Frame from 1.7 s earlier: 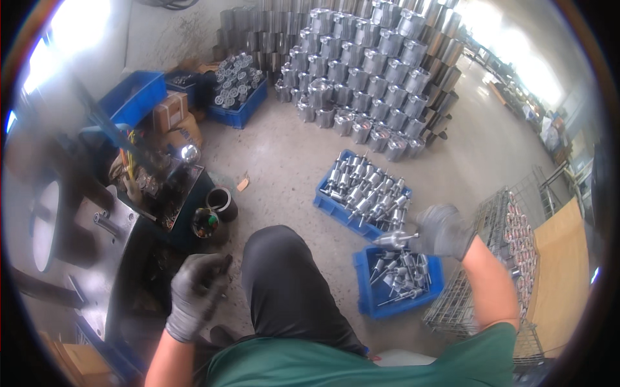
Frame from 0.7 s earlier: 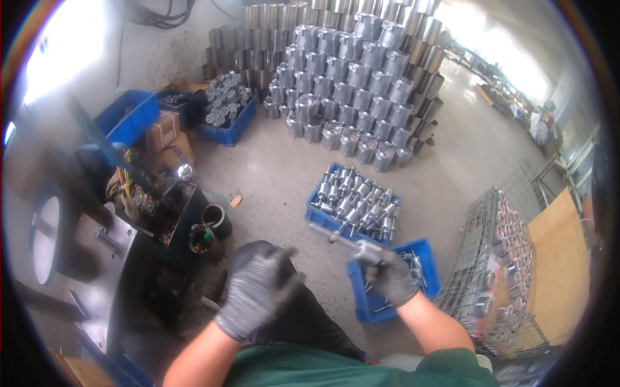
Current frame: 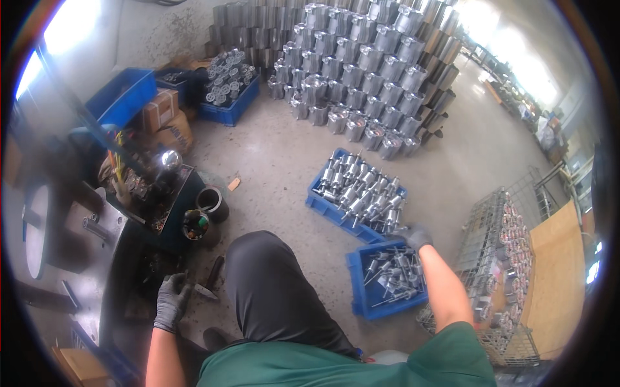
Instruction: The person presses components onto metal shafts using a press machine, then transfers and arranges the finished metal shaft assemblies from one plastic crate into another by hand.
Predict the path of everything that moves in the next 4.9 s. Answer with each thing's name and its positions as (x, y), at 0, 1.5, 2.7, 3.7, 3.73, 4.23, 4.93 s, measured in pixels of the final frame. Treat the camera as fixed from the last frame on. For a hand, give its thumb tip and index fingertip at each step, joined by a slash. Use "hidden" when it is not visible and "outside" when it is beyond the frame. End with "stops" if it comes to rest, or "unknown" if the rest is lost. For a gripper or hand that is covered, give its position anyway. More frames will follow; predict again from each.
silver rotor shaft assembly: (397, 233) hidden hidden hidden hidden (384, 242) (438, 229)
left hand: (189, 287)/(183, 275) (203, 305)/(198, 292) (204, 302)/(200, 285) (342, 243)/(345, 222) (340, 249)/(345, 227) (285, 244)/(282, 231) (388, 245)/(394, 233)
right hand: (398, 231)/(409, 228) (386, 233)/(393, 227) (381, 227)/(387, 229) (412, 257)/(416, 253) (410, 255)/(414, 250) (373, 242)/(382, 237) (433, 230)/(431, 229)

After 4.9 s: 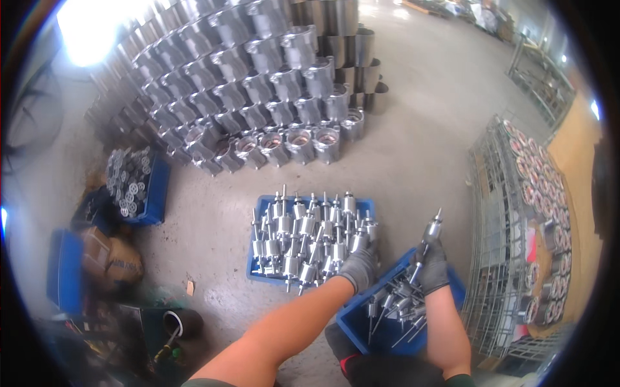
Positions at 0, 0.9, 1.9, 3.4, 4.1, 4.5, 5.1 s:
silver rotor shaft assembly: (433, 230) (385, 218) (368, 204) (362, 202) (360, 207) stops
silver rotor shaft assembly: (372, 230) (372, 230) (372, 230) (372, 230) (372, 230) (380, 240) (402, 266)
left hand: (377, 277)/(379, 256) (371, 274)/(373, 266) (367, 291)/(371, 280) (373, 289)/(373, 281) (365, 287)/(374, 275) (386, 253)/(388, 243) (352, 290)/(360, 281)
right hand: (426, 237)/(424, 233) (389, 205)/(385, 215) (382, 176)/(372, 195) (364, 192)/(365, 190) (371, 197)/(376, 187) (379, 246)/(380, 235) (405, 254)/(401, 255)

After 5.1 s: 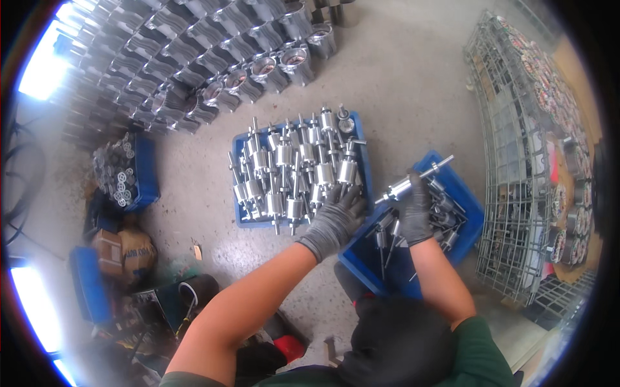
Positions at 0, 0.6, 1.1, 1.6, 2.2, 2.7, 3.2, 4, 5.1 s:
silver rotor shaft assembly: (400, 189) (391, 199) (386, 198) (375, 203) (386, 207) (391, 209) (389, 207) (401, 199) (398, 194)
silver rotor shaft assembly: (347, 172) (344, 158) (345, 161) (269, 147) (269, 166) stops
silver rotor shaft assembly: hidden hidden (352, 201) (352, 201) (352, 201) (364, 214) (293, 148) stops
left hand: (353, 222)/(362, 210) (339, 199)/(342, 187) (349, 195)/(339, 182) (276, 165)/(261, 154) (348, 238)/(333, 227) (348, 243)/(348, 240) (300, 181)/(282, 176) (360, 196)/(367, 186) (349, 209)/(355, 207)
right hand: (407, 173)/(404, 176) (410, 184)/(400, 186) (401, 182)/(391, 185) (383, 180)/(377, 184) (392, 185)/(391, 179) (398, 184)/(396, 185) (397, 184)/(394, 187) (412, 182)/(408, 185) (415, 178)/(407, 180)

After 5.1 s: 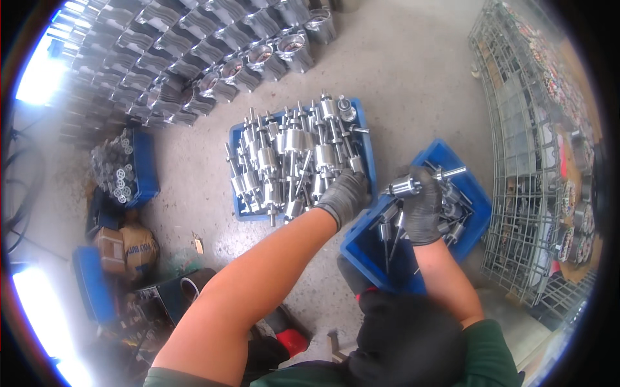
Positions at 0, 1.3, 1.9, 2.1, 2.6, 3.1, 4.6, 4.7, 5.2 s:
silver rotor shaft assembly: (403, 187) (407, 190) (392, 186) (385, 191) (367, 196) (370, 191) hidden hidden (376, 175)
left hand: (351, 201)/(358, 199) (349, 196)/(356, 188) (346, 188)/(358, 189) (345, 185)/(359, 185) (348, 183)/(359, 179) (352, 181)/(367, 174) (272, 316)/(268, 302) (273, 317)/(269, 301) (291, 320)/(292, 304)
right hand: (420, 169)/(412, 170) (424, 173)/(415, 172) (408, 170)/(400, 168) (401, 178)/(395, 174) (375, 188)/(380, 179) (397, 161)/(398, 152) (324, 197)/(335, 177) (335, 188)/(345, 173) (372, 176)/(386, 159)

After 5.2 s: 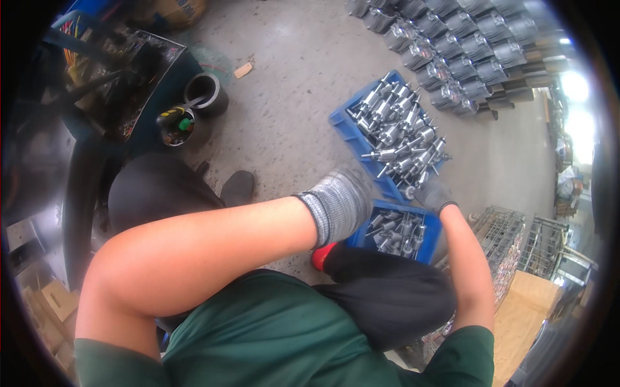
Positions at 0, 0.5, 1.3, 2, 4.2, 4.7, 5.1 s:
left hand: (341, 221)/(348, 209) (331, 232)/(334, 220) (330, 228)/(334, 216) (323, 236)/(328, 228) (404, 176)/(418, 157) (393, 192)/(410, 178) (395, 195)/(411, 174)
right hand: (414, 191)/(423, 192) (412, 199)/(422, 198) (411, 191)/(417, 191) (406, 197)/(411, 195) (422, 208)/(414, 202) (424, 197)/(418, 192) (427, 170)/(426, 169)

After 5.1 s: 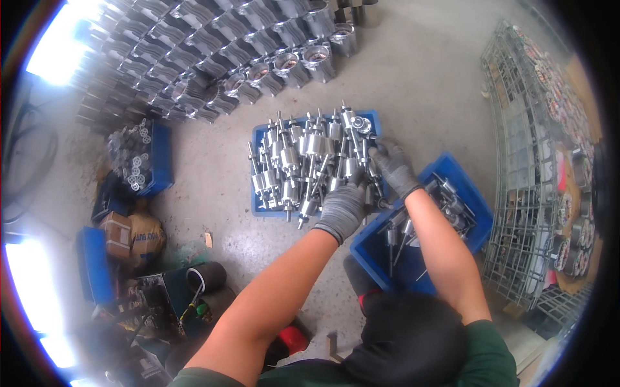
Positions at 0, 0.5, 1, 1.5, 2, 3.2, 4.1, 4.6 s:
silver rotor shaft assembly: (374, 167) (373, 168) (372, 167) (368, 171) (371, 171) (367, 192) stops
silver rotor shaft assembly: (336, 186) (336, 186) (336, 186) (336, 186) (336, 186) (336, 186) (345, 198) (341, 145)
left hand: (370, 208)/(364, 173) (366, 219)/(368, 177) (374, 202)/(361, 173) (369, 202)/(362, 179) (368, 212)/(362, 177) (313, 224)/(299, 219) (348, 215)/(352, 228) (353, 170)/(349, 170)
right hand: (372, 149)/(378, 141) (378, 203)/(379, 194) (382, 192)/(382, 193) (374, 180)/(369, 161) (375, 180)/(375, 163) (370, 145)/(371, 147) (387, 186)/(382, 182) (385, 184)/(382, 176)

